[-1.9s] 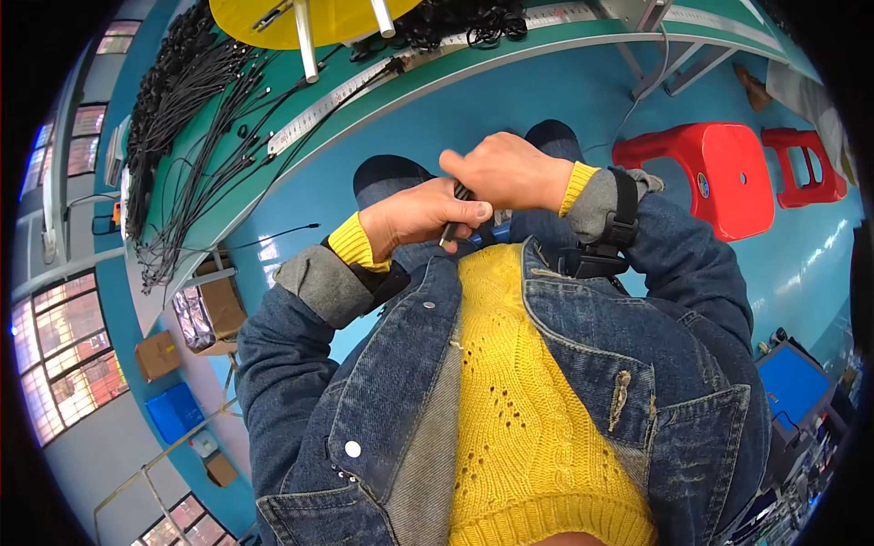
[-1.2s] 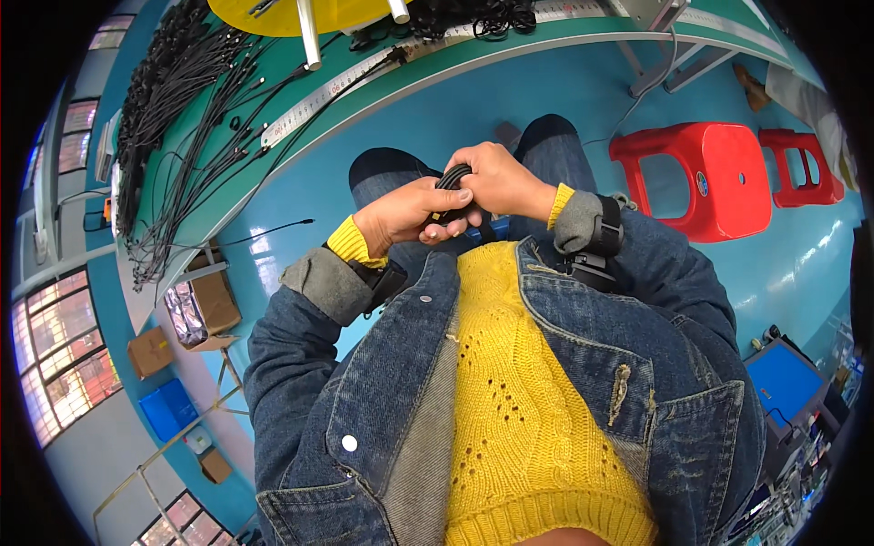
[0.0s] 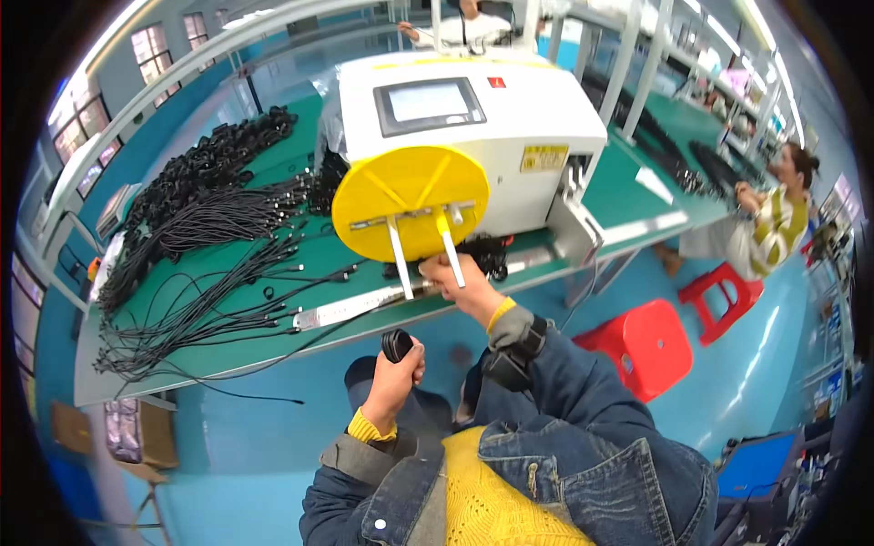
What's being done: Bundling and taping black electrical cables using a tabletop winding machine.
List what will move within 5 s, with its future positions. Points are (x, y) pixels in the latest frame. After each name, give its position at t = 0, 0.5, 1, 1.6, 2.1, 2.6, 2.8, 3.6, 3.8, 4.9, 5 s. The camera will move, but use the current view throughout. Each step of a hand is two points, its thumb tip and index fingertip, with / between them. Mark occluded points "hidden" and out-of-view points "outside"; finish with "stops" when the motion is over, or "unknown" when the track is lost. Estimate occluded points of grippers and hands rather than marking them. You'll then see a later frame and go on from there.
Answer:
black cable: (396, 347) (374, 357) (373, 360) (421, 370) (435, 361) (400, 385) (397, 379) (427, 366) (430, 364) (426, 339) (421, 349)
small black band: hidden (404, 348) (402, 347) (429, 351) hidden hidden hidden hidden hidden hidden hidden
left hand: (421, 345)/(420, 353) (401, 351)/(400, 352) (400, 360)/(396, 366) (442, 387)/(432, 381) (455, 378)/(449, 374) (393, 372)/(417, 385) (380, 352)/(409, 371) (419, 350)/(437, 368) (428, 346)/(446, 364) (430, 353)/(439, 345) (435, 366)/(441, 364)
right hand: (424, 272)/(424, 280) (407, 348)/(411, 353) (411, 356)/(399, 351) (435, 369)/(423, 356) (418, 369)/(431, 351) (614, 448)/(597, 332) (657, 372)/(673, 241) unknown

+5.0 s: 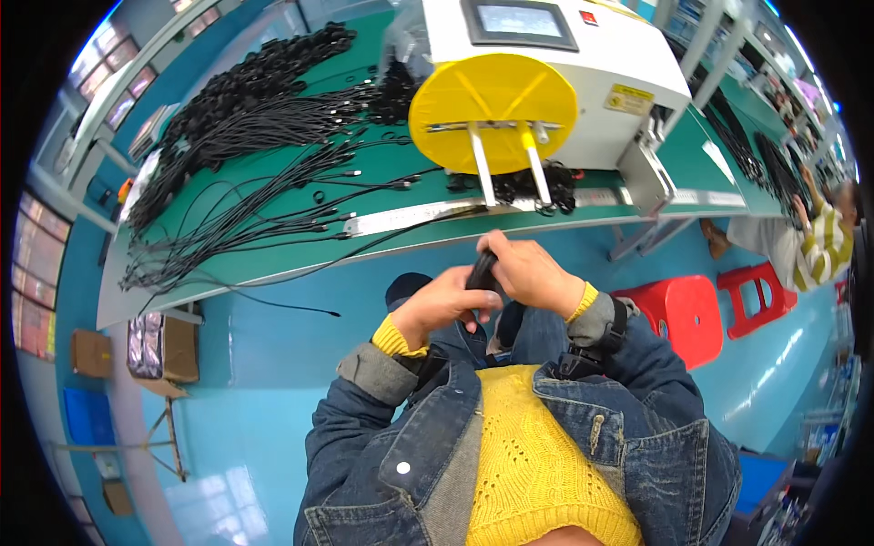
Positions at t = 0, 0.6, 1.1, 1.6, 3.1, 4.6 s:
black cable: (481, 276) (466, 311) hidden hidden hidden hidden
black cable: (246, 296) (246, 296) (246, 296) (246, 296) (507, 258) (485, 132)
left hand: (493, 295)/(498, 294) (488, 325)/(474, 333) (220, 196)/(224, 182) (251, 301)/(253, 285) (475, 261)/(478, 260) (464, 148)/(462, 144)
right hand: (496, 267)/(494, 251) (452, 305)/(468, 298) (465, 329)/(472, 328) (462, 342)/(466, 336) (612, 248)/(639, 219) (545, 176)/(547, 174)

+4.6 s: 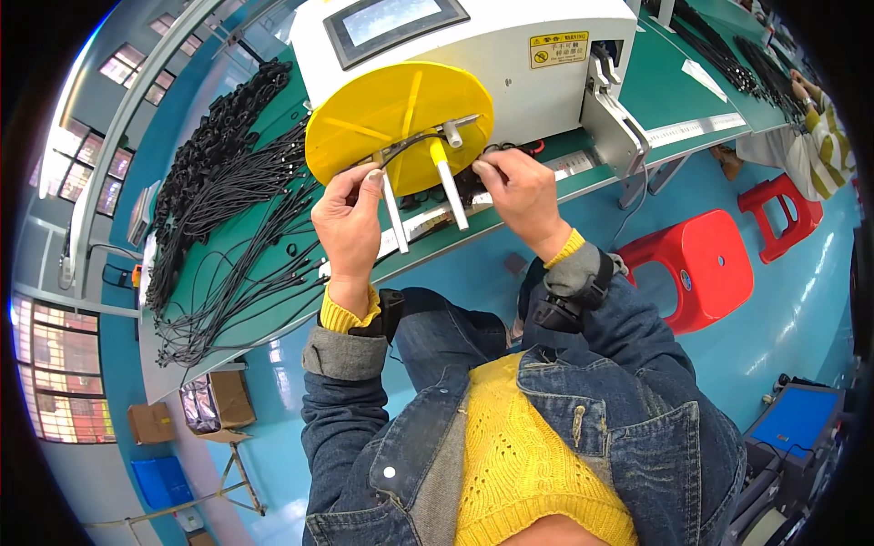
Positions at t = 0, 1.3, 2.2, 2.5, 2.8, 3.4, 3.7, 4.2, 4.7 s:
black cable: (403, 145) (387, 215) (453, 206) (446, 208) (440, 211) (523, 267) (507, 291) (508, 328) (510, 329)
left hand: (378, 177)/(377, 172) (390, 228)/(381, 201) (413, 214)/(383, 167) (418, 211)/(389, 168) (431, 212)/(411, 183) (448, 267)/(436, 246) (479, 286)/(462, 272) (460, 284)/(470, 286) (466, 289)/(463, 306)
right hand: (482, 169)/(485, 166) (520, 268)/(523, 267) (445, 214)/(455, 140) (442, 229)/(448, 159) (438, 214)/(451, 162) (452, 265)/(468, 234) (478, 278)/(489, 255) (489, 298)/(495, 282) (486, 303)/(489, 286)

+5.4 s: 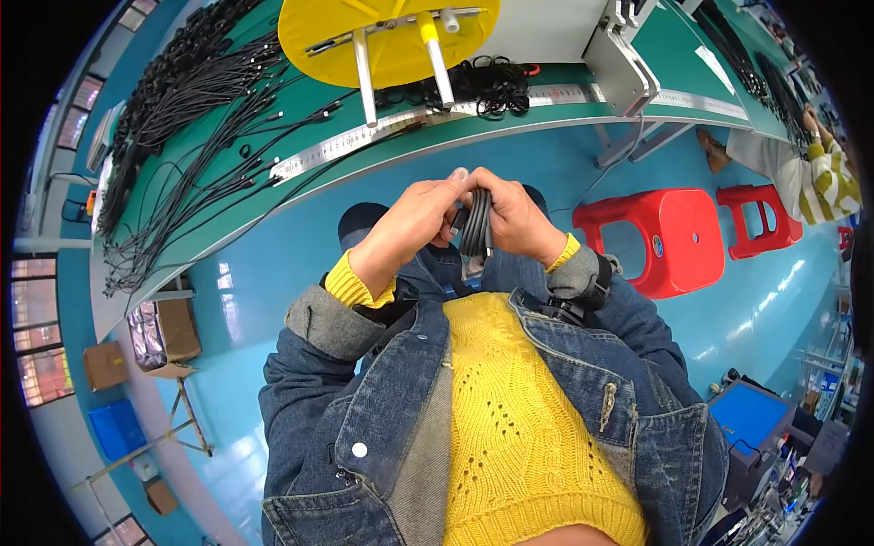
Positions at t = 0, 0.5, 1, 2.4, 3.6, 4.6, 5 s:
black cable: (475, 222) (461, 239) (450, 244) (409, 228) (420, 188) (449, 222) (429, 218)
small black band: hidden hidden hidden (488, 116) (502, 111) (469, 187) (442, 204)
left hand: (464, 179)/(469, 212) (492, 230)/(481, 248) (477, 239)/(471, 258) (435, 238)/(434, 233) (451, 196)/(453, 193) (467, 241)/(468, 239) (449, 250)/(461, 228)
right hand: (472, 205)/(467, 194) (475, 226)/(474, 206) (459, 234)/(457, 225) (485, 129)/(485, 120) (511, 101)/(507, 108) (476, 219)/(460, 197) (466, 205)/(457, 201)

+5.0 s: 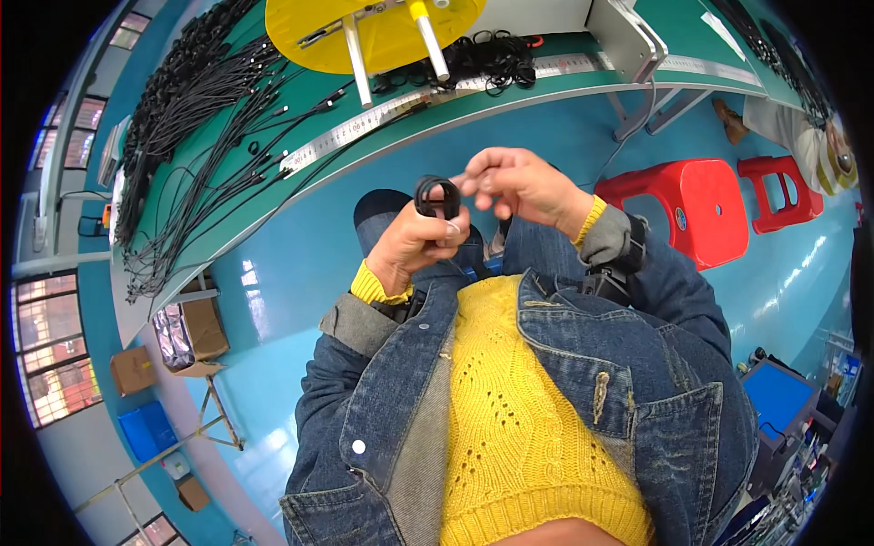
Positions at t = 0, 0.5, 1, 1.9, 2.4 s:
black cable: (437, 199) (447, 205) (454, 210) (436, 225) hidden
left hand: (459, 229)/(471, 207) (483, 238)/(483, 222) (473, 218)/(480, 219) (457, 237)/(455, 242) (155, 160)/(167, 150)
right hand: (474, 183)/(466, 180) (427, 192)/(458, 190) (438, 178)/(468, 199) (475, 208)/(492, 214) (486, 218)/(494, 227)

